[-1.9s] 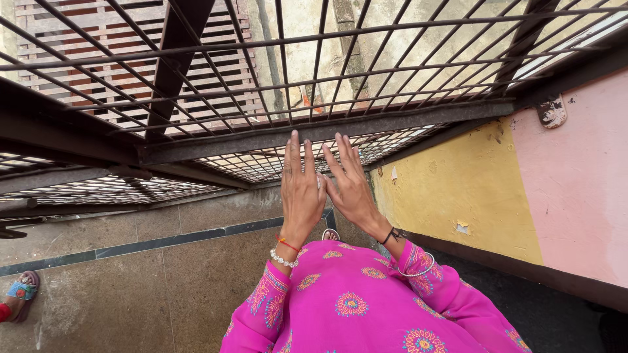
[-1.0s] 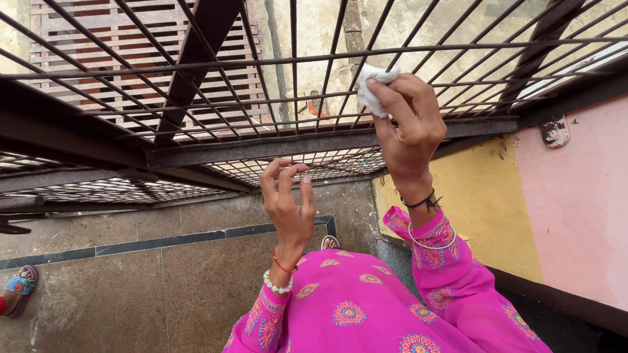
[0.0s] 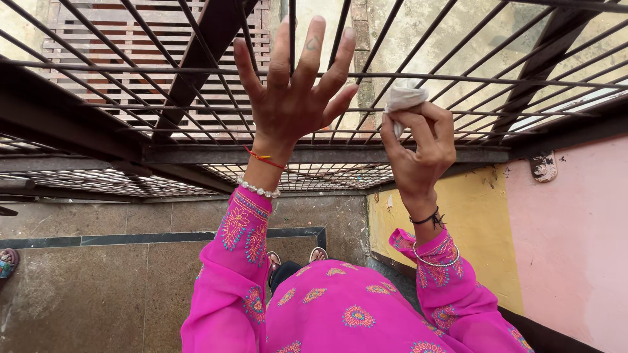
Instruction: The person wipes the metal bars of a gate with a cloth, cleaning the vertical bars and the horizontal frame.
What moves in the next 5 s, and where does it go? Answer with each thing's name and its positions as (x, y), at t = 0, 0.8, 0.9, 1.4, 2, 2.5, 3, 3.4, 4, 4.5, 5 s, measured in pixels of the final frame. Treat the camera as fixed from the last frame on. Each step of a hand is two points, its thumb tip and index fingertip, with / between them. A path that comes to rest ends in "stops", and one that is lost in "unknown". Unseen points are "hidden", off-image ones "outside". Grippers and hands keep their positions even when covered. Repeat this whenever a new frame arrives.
small white cloth: (404, 101) (409, 95) (425, 82) (427, 97) (454, 100) (448, 89) (455, 73) (463, 91) (447, 83) (490, 86) (483, 86)
left hand: (349, 85)/(346, 37) (333, 72)/(344, 45) (332, 72)/(344, 45) (333, 70)/(347, 49) (326, 69)/(339, 46) (315, 70)/(335, 48) stops
right hand: (388, 114)/(397, 107) (400, 102)/(408, 95) (411, 98)/(422, 91) (409, 115)/(418, 107) (452, 106)/(476, 105) (431, 100)/(442, 93) (435, 95)/(449, 83) (455, 109)/(465, 93) (430, 102)/(439, 90) (476, 90)/(496, 88) (466, 87)/(485, 92)

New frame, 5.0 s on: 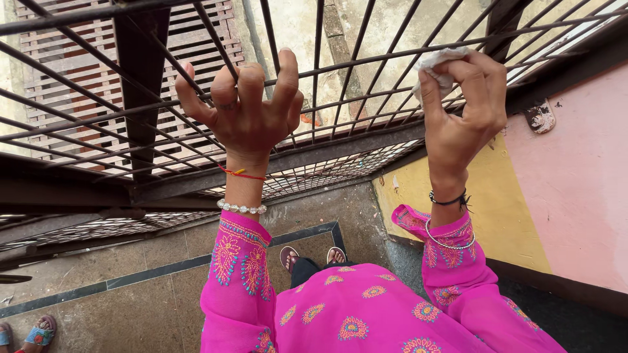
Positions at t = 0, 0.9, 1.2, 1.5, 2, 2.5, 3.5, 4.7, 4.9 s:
small white cloth: (439, 67) (465, 65) (441, 118) (382, 141) (325, 156) (324, 159) (358, 151) (303, 156) (190, 196)
left hand: (270, 85)/(281, 59) (268, 84)/(281, 53) (274, 82)/(282, 51) (271, 83)/(282, 53) (276, 81)/(284, 54) (281, 79)/(286, 55) (278, 79)/(289, 55) (286, 83)/(298, 65) (285, 85)/(293, 70)
right hand: (423, 71)/(442, 72) (447, 73)/(460, 63) (435, 128)/(444, 124) (370, 153)/(372, 140) (329, 171)/(324, 149) (311, 194)/(315, 154) (349, 176)/(355, 143) (288, 165)/(282, 151) (241, 80)/(239, 69)

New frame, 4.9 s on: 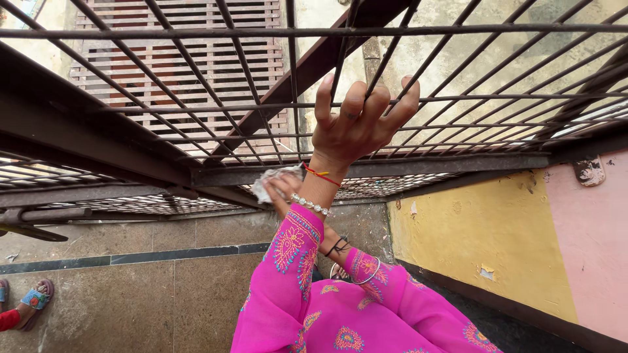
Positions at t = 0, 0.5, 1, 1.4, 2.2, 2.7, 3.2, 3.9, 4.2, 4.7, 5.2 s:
small white cloth: (274, 182) (370, 169) (354, 171) (290, 178) (445, 165) (287, 178) (331, 173) (389, 167) (470, 162) (376, 166) (458, 167)
left hand: (393, 93)/(406, 81) (403, 91)/(412, 78) (406, 92)/(414, 79) (403, 90)/(421, 75) (395, 89)/(414, 70) (399, 93)/(420, 73) (405, 93)/(425, 72) (401, 89)/(420, 71) (405, 89)/(422, 67) (406, 89)/(422, 68) (410, 87)/(427, 67)
right hand: (347, 82)/(351, 71) (375, 181)/(368, 164) (330, 197)/(329, 178) (308, 199)/(300, 176) (429, 178)/(437, 163) (297, 199)/(285, 185) (330, 196)/(327, 190) (395, 185)/(386, 177) (463, 176)/(459, 172) (365, 187)/(365, 171) (439, 181)/(452, 159)

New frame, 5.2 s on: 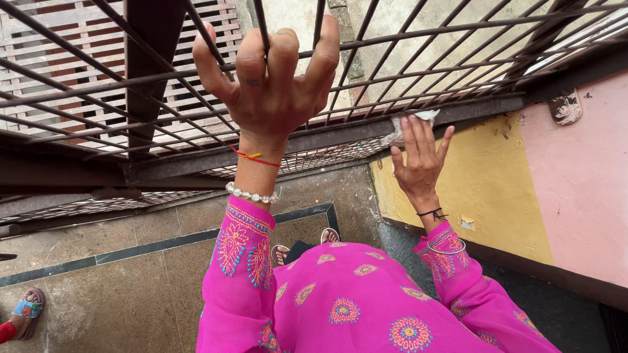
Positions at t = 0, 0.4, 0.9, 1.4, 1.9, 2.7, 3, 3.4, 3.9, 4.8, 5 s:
small white cloth: (410, 126) (384, 131) (318, 137) (306, 137) (295, 150) (220, 171) (235, 166) (256, 162) (233, 165) (224, 109) (236, 119)
left hand: (309, 45)/(321, 17) (308, 46)/(324, 19) (311, 42)/(327, 13) (316, 157)/(311, 138) (320, 169)/(303, 146) (252, 173)/(230, 160) (265, 171)/(248, 160) (284, 167)/(275, 150) (256, 177)/(253, 164) (235, 129)/(230, 115) (241, 133)/(239, 123)
right hand: (392, 143)/(404, 118) (362, 148)/(372, 124) (294, 171)/(307, 138) (298, 170)/(294, 147) (368, 142)/(354, 131) (370, 130)/(347, 130) (364, 132)/(346, 128) (363, 128)/(350, 126) (367, 125)/(351, 124) (372, 128)/(358, 126) (372, 128)/(357, 126)

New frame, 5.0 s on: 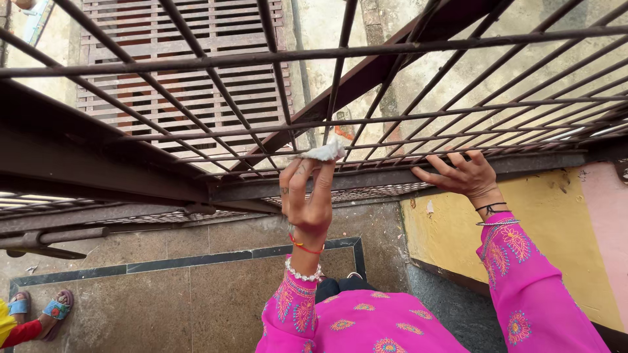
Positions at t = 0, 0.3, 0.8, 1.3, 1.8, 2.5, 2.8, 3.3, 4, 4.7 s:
small white cloth: (325, 150) (329, 152) (338, 168) (354, 154) (407, 149) (389, 151) (388, 153) (392, 148) (377, 161) (406, 153)
left hand: (325, 162)/(330, 154) (329, 162)/(325, 158) (344, 173)/(340, 172) (360, 158)/(354, 157) (399, 167)/(403, 154) (382, 157)/(382, 148) (387, 169)/(391, 160) (378, 161)/(382, 157) (367, 169)/(373, 163) (403, 169)/(410, 153)

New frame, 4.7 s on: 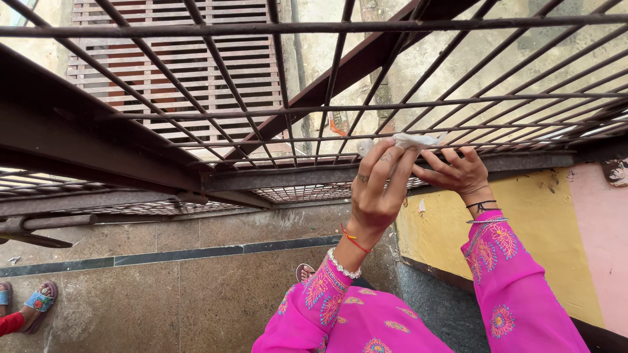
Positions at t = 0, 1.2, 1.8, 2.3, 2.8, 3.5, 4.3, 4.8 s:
small white cloth: (404, 142) (389, 184) (417, 154) (411, 132) (411, 136) (485, 142) (536, 163) (480, 139)
left hand: (401, 159)/(408, 142) (396, 192)/(385, 172) (421, 199)/(414, 145) (327, 184)/(329, 168) (312, 172)/(319, 164) (306, 168)/(320, 156) (305, 169)/(319, 157) (309, 164)/(321, 152)
right hand: (418, 164)/(412, 158) (400, 191)/(412, 180) (408, 163)/(424, 157) (401, 136)/(410, 141) (408, 141)/(416, 148) (473, 151)/(487, 156) (530, 169)/(550, 181) (485, 145)/(494, 144)

